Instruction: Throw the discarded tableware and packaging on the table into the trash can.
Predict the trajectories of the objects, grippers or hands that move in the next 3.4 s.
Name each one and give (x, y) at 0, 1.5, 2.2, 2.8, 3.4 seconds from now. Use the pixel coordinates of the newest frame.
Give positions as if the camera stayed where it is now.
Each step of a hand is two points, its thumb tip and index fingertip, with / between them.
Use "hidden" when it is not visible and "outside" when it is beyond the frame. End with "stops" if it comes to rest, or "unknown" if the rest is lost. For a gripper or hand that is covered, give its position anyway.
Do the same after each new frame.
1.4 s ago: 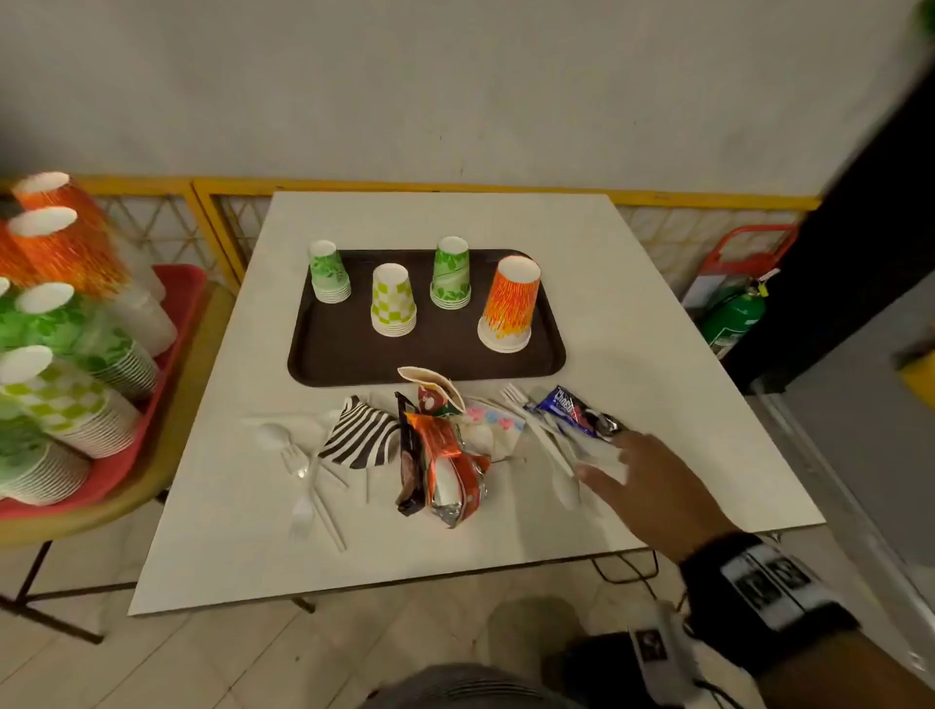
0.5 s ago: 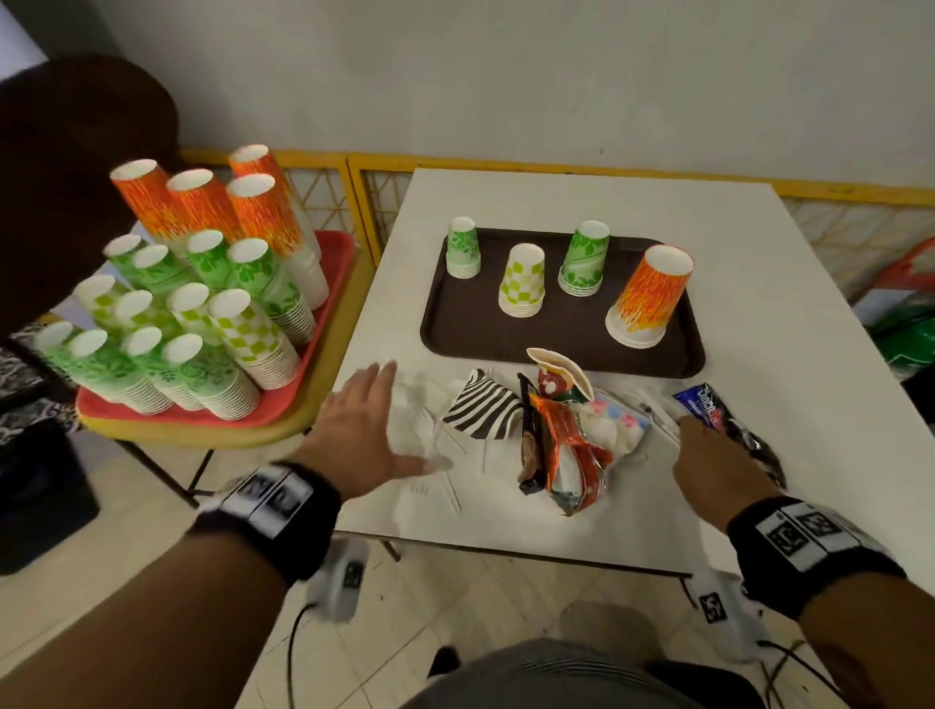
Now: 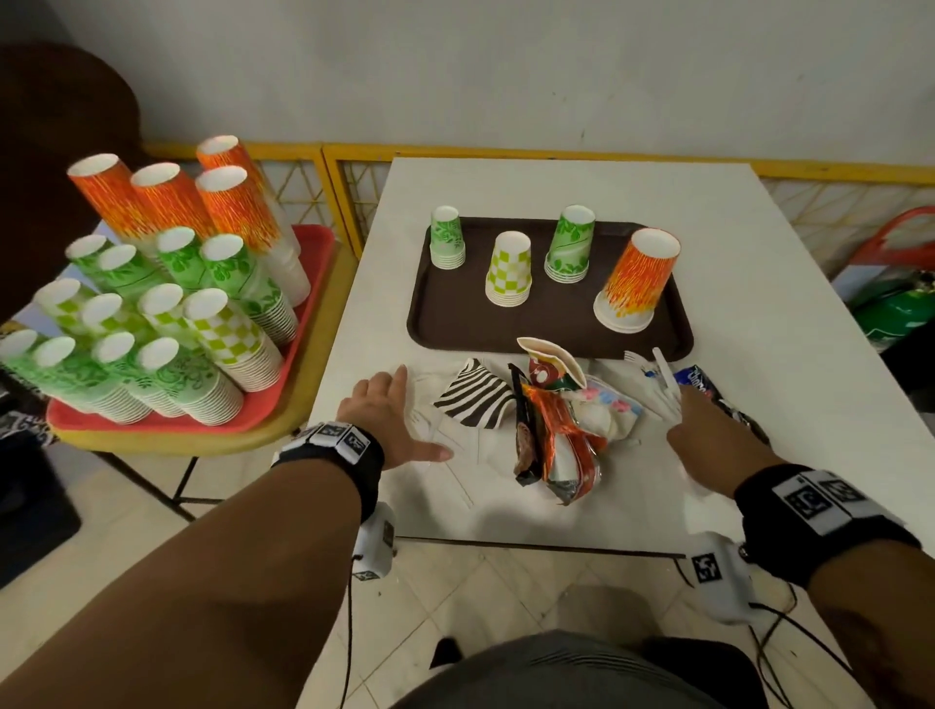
bunch of white plastic forks and cutlery: (665, 384) (634, 379) (633, 376) (634, 385) (710, 421)
bunch of white plastic spoons and cutlery: (434, 439) (455, 433) (454, 409) (478, 398) (609, 376)
flattened zebra-striped paper cup: (475, 395) (475, 395) (475, 395) (489, 356) (495, 385)
left hand: (449, 452)/(401, 365) (450, 463)/(448, 377) (435, 422)/(433, 405) (443, 421)/(440, 418) (558, 396)/(538, 398)
right hand: (682, 432)/(678, 419) (647, 423)/(646, 406) (651, 416)/(648, 400) (638, 431)/(642, 398) (706, 432)/(700, 435)

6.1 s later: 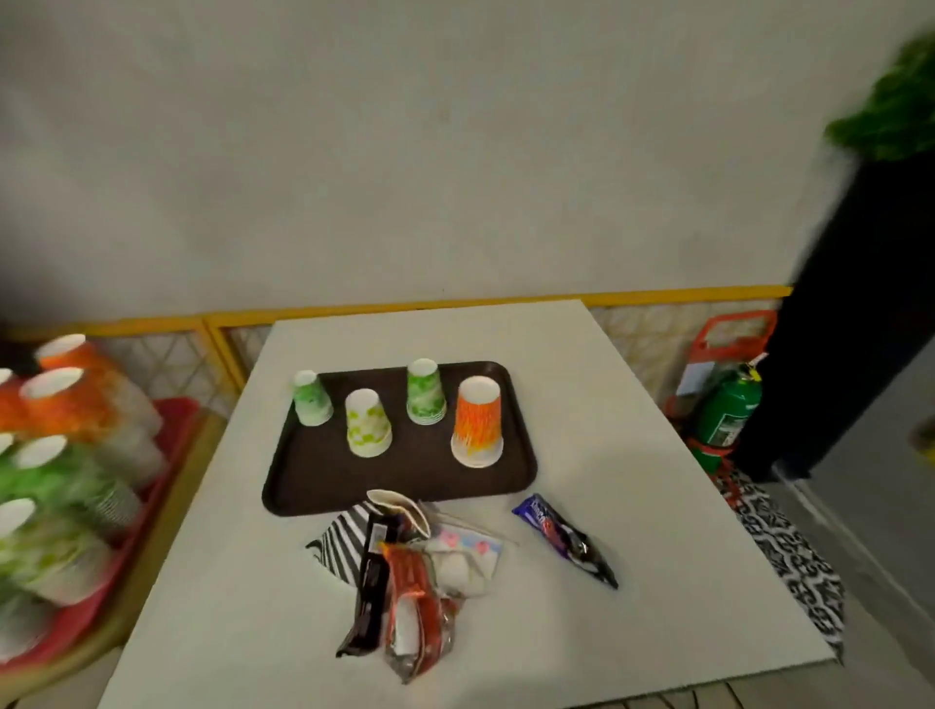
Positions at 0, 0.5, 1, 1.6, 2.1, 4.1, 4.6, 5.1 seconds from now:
flattened zebra-striped paper cup: (343, 544) (343, 544) (343, 544) (361, 516) (323, 504) outside stops
dark brown snack wrapper: (368, 588) (368, 588) (368, 588) (368, 570) (317, 528) hidden hidden hidden

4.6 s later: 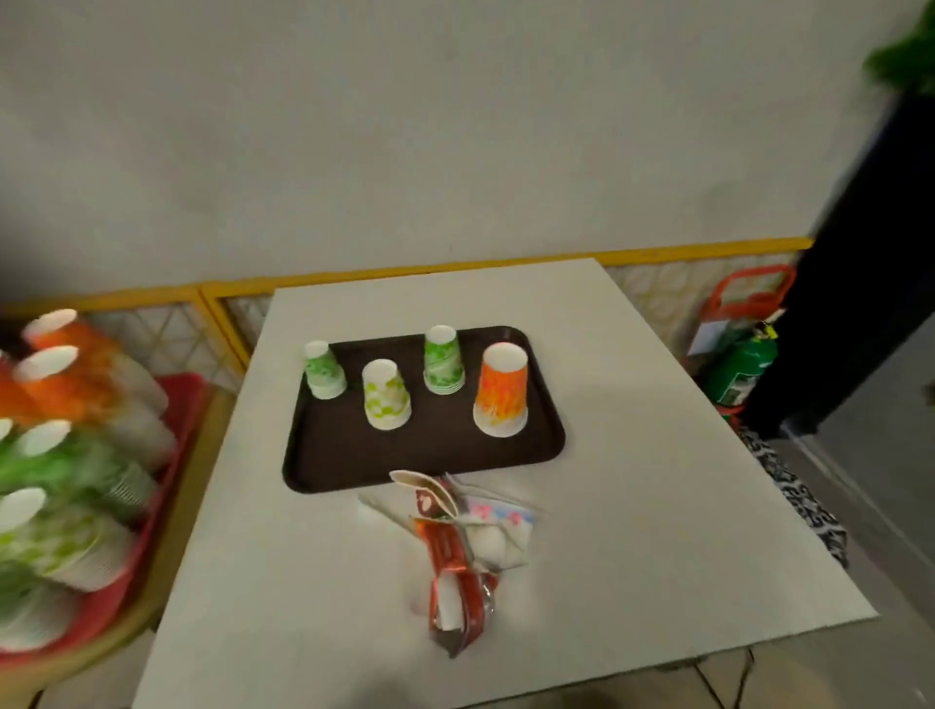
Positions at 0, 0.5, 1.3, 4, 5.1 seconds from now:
orange foil snack bag: (456, 592) (456, 592) (456, 592) outside hidden
crushed white cup with pink and blue pattern: (497, 529) (497, 529) hidden outside hidden

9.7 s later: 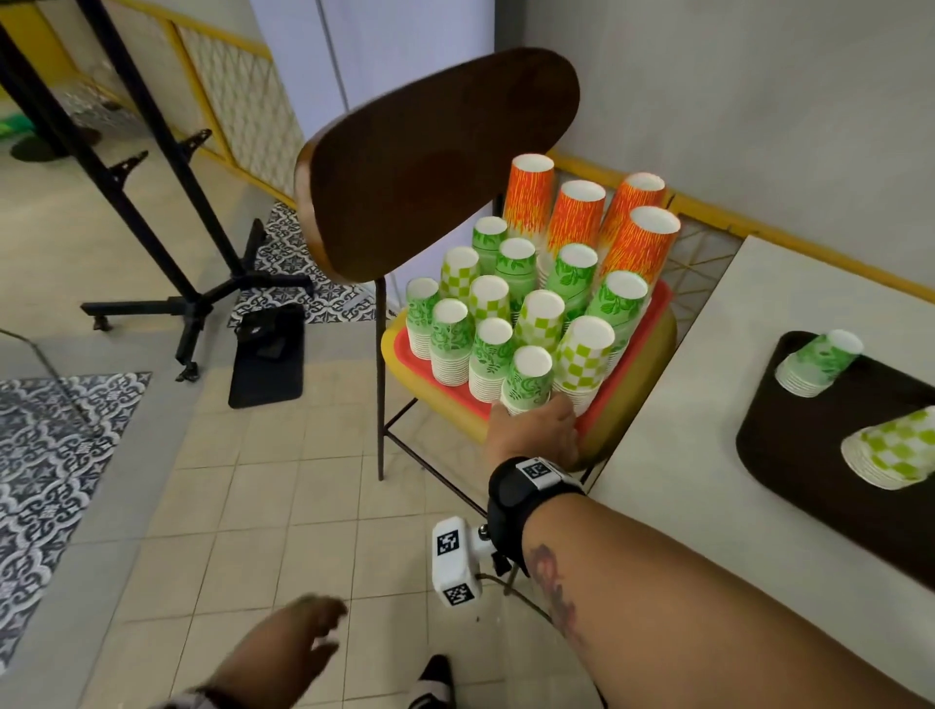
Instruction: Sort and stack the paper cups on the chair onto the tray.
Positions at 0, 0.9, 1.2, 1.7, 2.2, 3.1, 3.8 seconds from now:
stack of small green floral paper cups: hidden (564, 400) (571, 397) (613, 396) outside outside hidden
stack of small green floral paper cups: (491, 360) (511, 366) (518, 368) (531, 371) (703, 379) (881, 242) hidden

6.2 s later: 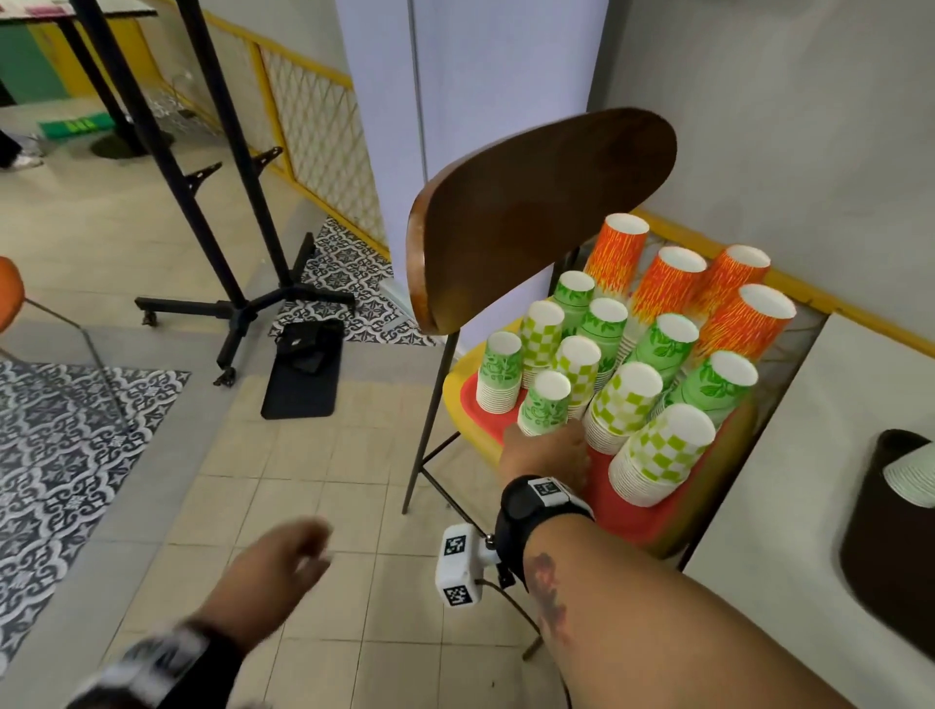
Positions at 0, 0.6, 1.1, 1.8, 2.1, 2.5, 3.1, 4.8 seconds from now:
stack of small green floral paper cups: hidden (557, 429) (560, 431) outside outside outside hidden outside
stack of small green floral paper cups: (500, 371) (502, 366) (519, 361) outside outside outside hidden outside

